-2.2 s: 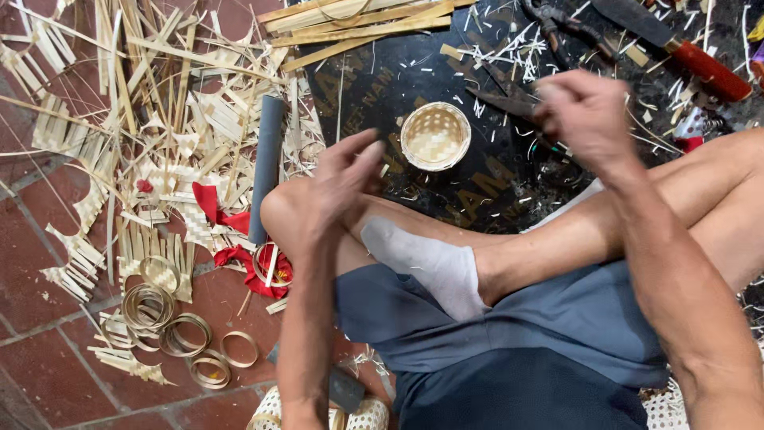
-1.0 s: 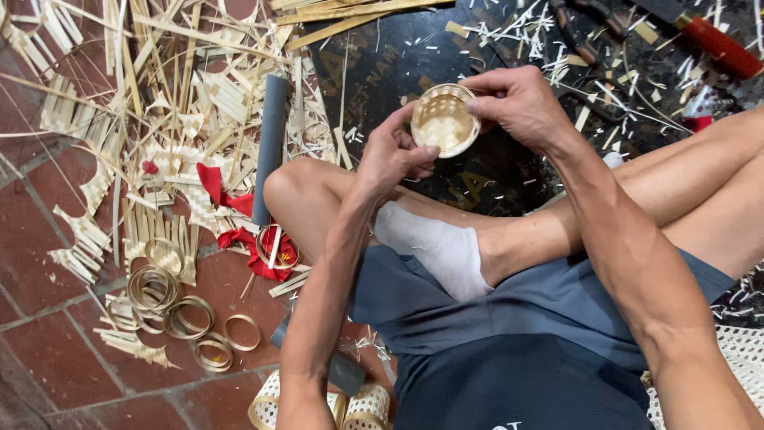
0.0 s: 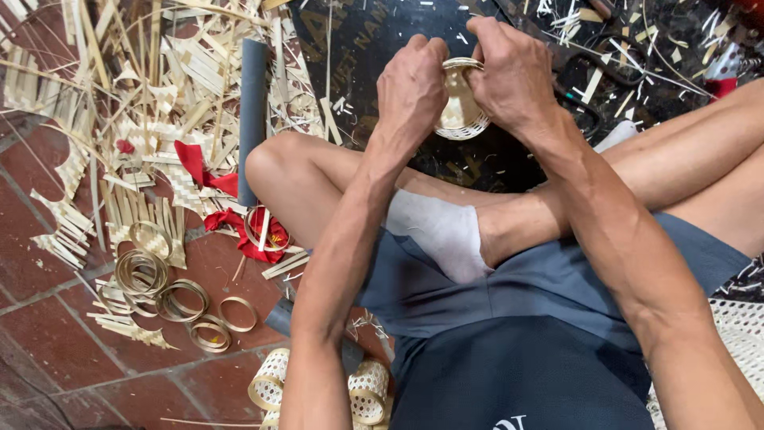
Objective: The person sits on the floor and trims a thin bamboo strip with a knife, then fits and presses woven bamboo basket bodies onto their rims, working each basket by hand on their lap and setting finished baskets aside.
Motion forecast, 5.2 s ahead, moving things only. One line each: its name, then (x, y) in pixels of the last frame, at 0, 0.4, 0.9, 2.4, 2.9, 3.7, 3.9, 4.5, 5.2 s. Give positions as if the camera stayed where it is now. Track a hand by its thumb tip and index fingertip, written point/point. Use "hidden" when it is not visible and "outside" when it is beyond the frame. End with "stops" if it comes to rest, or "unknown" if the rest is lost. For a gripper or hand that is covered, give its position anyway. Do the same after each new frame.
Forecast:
small woven bamboo basket: (460, 100) (457, 98) (452, 99) (465, 99) (489, 92) (472, 102) (462, 98) (456, 97) (468, 94)
grey plastic pipe: (252, 119) (252, 119) (252, 119) (252, 119) (253, 126) (510, 101) (740, 79) (512, 116) (513, 110)
left hand: (439, 62)/(438, 59) (433, 66)/(435, 63) (439, 67)/(444, 60) (453, 66)/(446, 64) (464, 83)/(459, 80) (450, 76)/(442, 84) (439, 73)/(428, 88) (440, 79)/(426, 96) (444, 72)/(436, 85)
right hand: (472, 64)/(472, 27) (485, 64)/(477, 45) (478, 63)/(472, 54) (473, 61)/(468, 52) (235, 41)/(257, 12) (511, 10)/(495, 1) outside/(758, 94) (536, 82)/(500, 75) (532, 81)/(494, 61)

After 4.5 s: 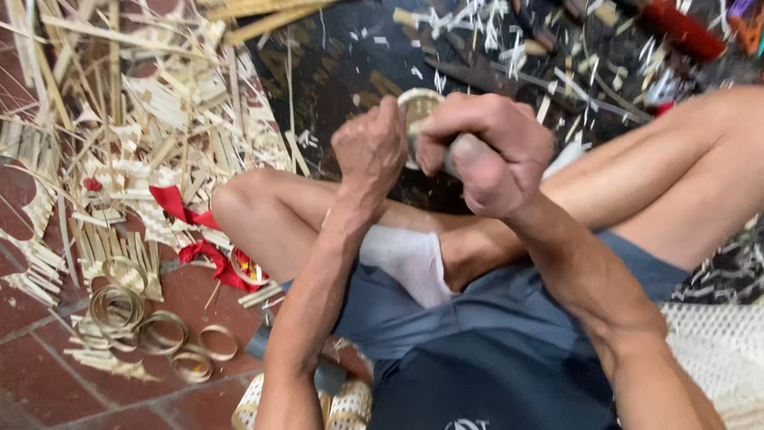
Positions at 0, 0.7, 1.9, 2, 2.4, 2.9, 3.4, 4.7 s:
small woven bamboo basket: (419, 122) (431, 119) (411, 113) (412, 106) (415, 111) (415, 120) (416, 128) (432, 116)
grey plastic pipe: (455, 159) (448, 159) (438, 187) (426, 182) (434, 202) (447, 206) (464, 211) (444, 197)
left hand: (402, 105)/(391, 122) (406, 99)/(399, 110) (391, 119)/(391, 110) (394, 130)/(395, 112) (398, 122)/(396, 112) (399, 121)/(390, 119) (395, 114)/(388, 116) (404, 104)/(398, 110)
right hand: (465, 137)/(437, 126) (471, 126)/(434, 110) (434, 173)/(400, 163) (428, 165)/(392, 160) (423, 165)/(394, 161) (421, 141)/(392, 137) (450, 137)/(414, 136) (450, 96)/(421, 96)

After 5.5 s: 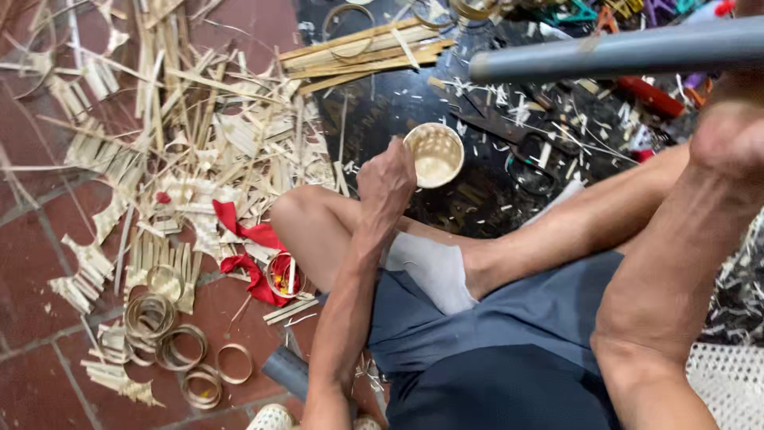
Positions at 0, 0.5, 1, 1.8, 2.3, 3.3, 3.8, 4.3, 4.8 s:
small woven bamboo basket: (432, 155) (464, 188) (423, 205) (437, 173) (449, 179) (455, 151) (461, 132) (456, 161) (454, 162)
grey plastic pipe: (627, 53) (499, 133) (452, 163) (321, 160) stops
left hand: (408, 147)/(404, 157) (421, 173)/(419, 160) (383, 183)/(376, 161) (425, 158)/(419, 158) (429, 177)/(424, 172) (431, 172)/(422, 148) (425, 170)/(419, 157) (430, 175)/(423, 159) (431, 175)/(424, 159)
right hand: outside/(756, 54) (509, 139)/(517, 133) (501, 148)/(506, 150) (440, 118)/(436, 107) (463, 155)/(462, 154) (474, 167)/(478, 151) (488, 164)/(496, 154) (480, 152)/(483, 149) (477, 152)/(476, 149)

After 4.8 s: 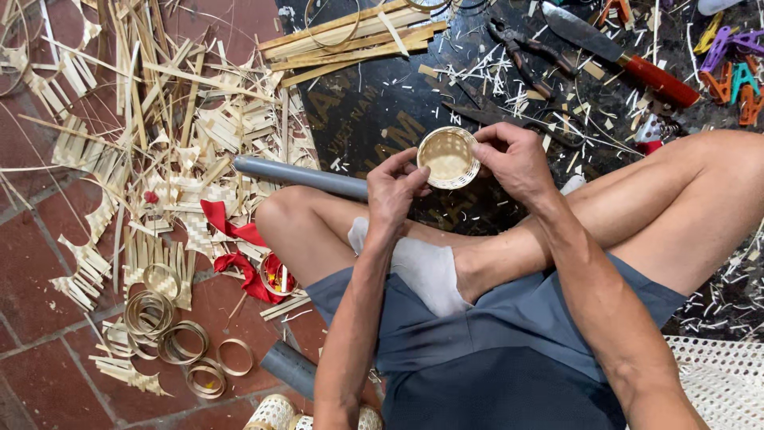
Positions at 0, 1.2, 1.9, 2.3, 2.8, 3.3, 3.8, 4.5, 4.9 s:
grey plastic pipe: (304, 178) (304, 178) (299, 170) (248, 110) (373, 187) (428, 205) (530, 291) (560, 377) (504, 214)
thin bamboo strip: hidden hidden outside outside (589, 35) (586, 183) (496, 264) (523, 358) (494, 223)
left hand: (426, 168)/(420, 151) (386, 188)/(386, 176) (312, 197)/(320, 190) (261, 156)/(269, 145) (379, 185)/(386, 169) (408, 199)/(442, 194) (483, 270)/(482, 264) (510, 343)/(525, 336) (489, 245)/(483, 204)

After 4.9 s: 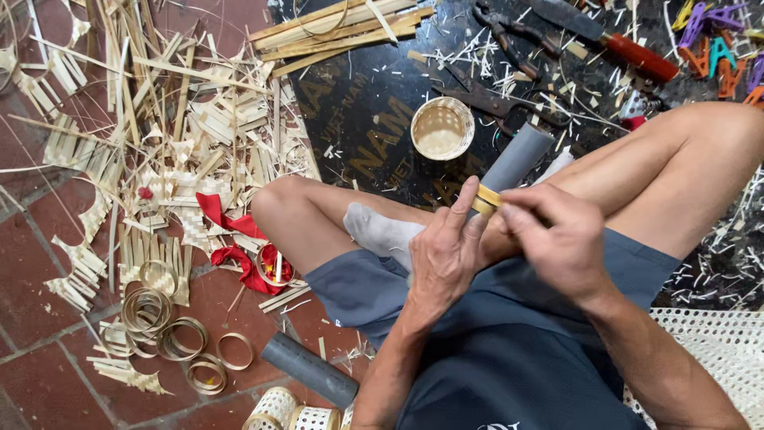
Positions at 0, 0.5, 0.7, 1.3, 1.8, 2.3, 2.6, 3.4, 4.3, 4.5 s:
small woven bamboo basket: (443, 128) (443, 128) (443, 128) (443, 128) (443, 128) (443, 128) (443, 128) (480, 112) (446, 139) (446, 139)
grey plastic pipe: (495, 185) (508, 258) (499, 253) (344, 219) (253, 169) (266, 167) stops
thin bamboo strip: (487, 199) (501, 267) (493, 257) (352, 245) (316, 191) (328, 213) (345, 196) (339, 178) (394, 159) (397, 156)
dark metal pliers: (511, 33) (511, 33) (511, 33) (511, 33) (511, 33) (511, 33) (504, 26) (539, 53) (487, 94) (450, 154)
left hand: (483, 221)/(475, 181) (478, 258)/(508, 283) (476, 247)/(501, 253) (323, 230)/(343, 225) (240, 152)/(241, 160) (316, 217)/(321, 199) (365, 207)/(365, 186) (341, 191)/(340, 173) (389, 173)/(392, 156) (392, 169)/(396, 154)
right hand: (504, 208)/(508, 194) (515, 268)/(497, 230) (496, 249)/(485, 220) (379, 254)/(376, 229) (343, 209)/(344, 202) (446, 107)/(457, 72) (526, 50)/(531, 34) (514, 87)/(523, 86) (487, 124)/(497, 108) (462, 179)/(472, 157)

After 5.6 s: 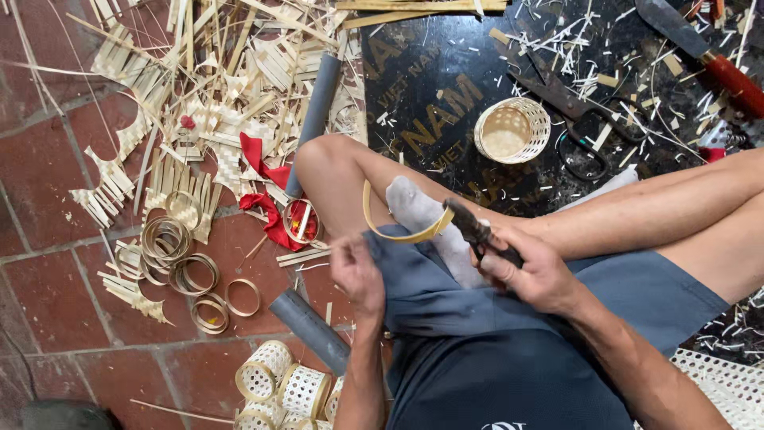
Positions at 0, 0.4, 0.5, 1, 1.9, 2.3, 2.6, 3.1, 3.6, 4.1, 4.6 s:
small woven bamboo basket: (512, 130) (512, 130) (512, 130) (512, 130) (512, 130) (512, 130) (512, 130) (467, 139) (489, 134) stops
thin bamboo strip: (400, 236) (391, 206) (395, 200) (450, 178) (409, 187) (386, 170) (384, 190) (382, 197) (383, 199) (518, 193) (483, 162)
dark metal pliers: (480, 235) (524, 229) (522, 216) (528, 194) (484, 251) (485, 172) (586, 17) (600, 28) stops
left hand: (354, 232)/(368, 237) (306, 168)/(323, 146) (306, 170)/(326, 149) (439, 189)/(445, 169) (447, 227)/(436, 233) (379, 193)/(380, 200) (291, 199)/(318, 193) (292, 210)/(319, 202) (267, 197)/(296, 196) (426, 204)/(436, 202) (467, 191)/(487, 174)
right hand: (486, 262)/(480, 258) (531, 254)/(530, 227) (531, 246)/(531, 220) (525, 223)/(541, 198) (487, 278)/(484, 281) (501, 192)/(504, 183) (562, 48)/(596, 37) (486, 123)/(461, 106) (527, 147)/(533, 135) (596, 184)/(583, 178) (517, 183)/(521, 174)

